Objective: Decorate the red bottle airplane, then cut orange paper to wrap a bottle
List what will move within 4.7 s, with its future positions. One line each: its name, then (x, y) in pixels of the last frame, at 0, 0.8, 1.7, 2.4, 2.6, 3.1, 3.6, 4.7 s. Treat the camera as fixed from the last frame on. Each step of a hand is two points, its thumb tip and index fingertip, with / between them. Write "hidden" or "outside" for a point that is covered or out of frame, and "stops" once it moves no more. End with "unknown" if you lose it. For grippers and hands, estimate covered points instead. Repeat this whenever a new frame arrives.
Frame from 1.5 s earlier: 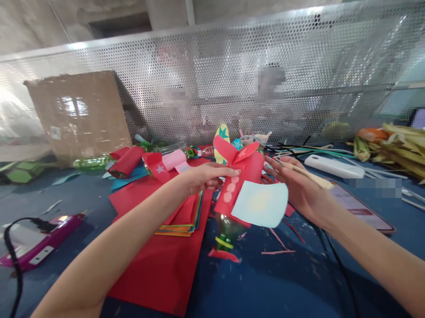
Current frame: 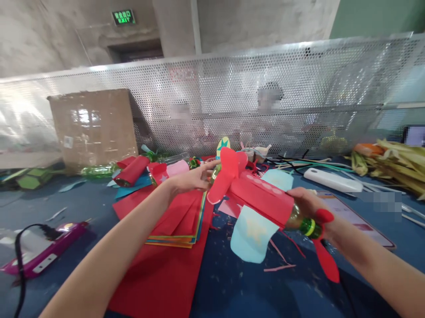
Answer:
red bottle airplane with light blue wings: (258, 196) (246, 186) (248, 188) (246, 196) (245, 194) (248, 197) (249, 200) (250, 200)
cream marker pen: (304, 190) (308, 184) (280, 202) (280, 204) (290, 198) (295, 216) (265, 234) (255, 233)
left hand: (213, 191)/(225, 163) (217, 197)/(218, 172) (226, 208)/(226, 184) (228, 221)/(221, 195) (225, 214)/(220, 193) (229, 222)/(222, 191) (231, 228)/(225, 199) (231, 227)/(224, 201)
right hand: (281, 194)/(272, 192) (287, 175)/(292, 175) (274, 197)/(267, 190) (269, 199)/(270, 193) (275, 191)/(279, 187) (273, 201)/(269, 200) (250, 228)/(255, 230) (246, 232)/(244, 231)

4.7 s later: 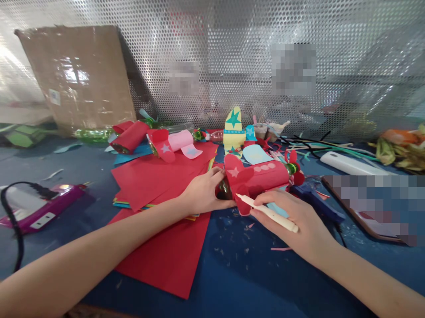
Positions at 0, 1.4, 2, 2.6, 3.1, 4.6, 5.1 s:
cream marker pen: (268, 213) (270, 215) (271, 208) (275, 209) stops
right hand: (257, 211)/(255, 210) (258, 211)/(260, 217) (260, 205)/(260, 207) (264, 203)/(266, 209) (266, 207)/(270, 216) (264, 204)/(269, 212) (261, 206)/(263, 212)

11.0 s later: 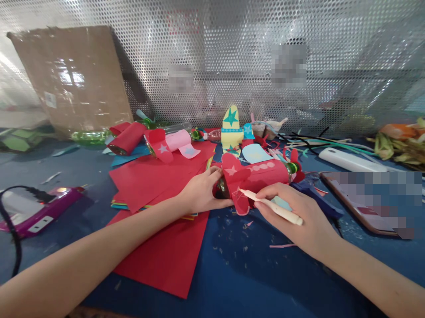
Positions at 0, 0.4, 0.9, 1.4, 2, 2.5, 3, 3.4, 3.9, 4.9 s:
cream marker pen: (272, 206) (279, 215) (267, 215) stops
right hand: (261, 202)/(261, 204) (266, 209)/(263, 213) (261, 214)/(252, 215) (260, 214)/(251, 215) (258, 214)/(250, 215) (257, 214)/(249, 215) (257, 214)/(250, 214) (258, 213)/(251, 215) (259, 212)/(252, 214) (261, 211)/(253, 214)

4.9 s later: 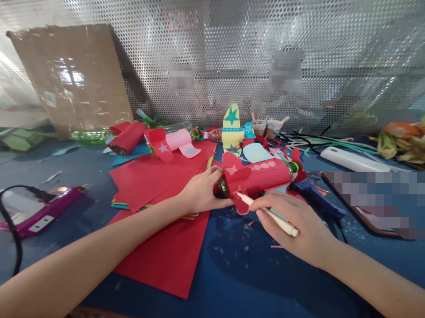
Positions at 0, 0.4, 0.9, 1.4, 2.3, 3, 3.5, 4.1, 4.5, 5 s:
cream marker pen: (268, 213) (268, 213) (267, 214) (267, 215) (268, 214) (269, 213) (269, 214) (279, 221) (279, 212) (276, 210)
right hand: (262, 211)/(254, 214) (262, 211)/(254, 214) (261, 212)/(252, 215) (261, 213)/(252, 215) (262, 212)/(254, 215) (262, 211)/(254, 215) (262, 212)/(254, 215) (269, 211)/(261, 220) (272, 204)/(264, 212) (269, 203)/(262, 208)

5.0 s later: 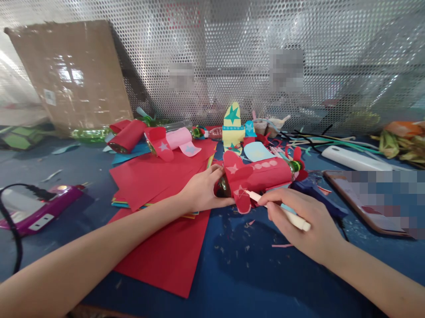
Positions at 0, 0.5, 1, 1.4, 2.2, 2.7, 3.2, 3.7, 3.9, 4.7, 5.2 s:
right hand: (271, 202)/(263, 207) (270, 202)/(262, 208) (269, 202)/(261, 208) (270, 202)/(262, 208) (270, 202)/(262, 208) (271, 201)/(262, 208) (268, 205)/(260, 209) (266, 207)/(257, 211) stops

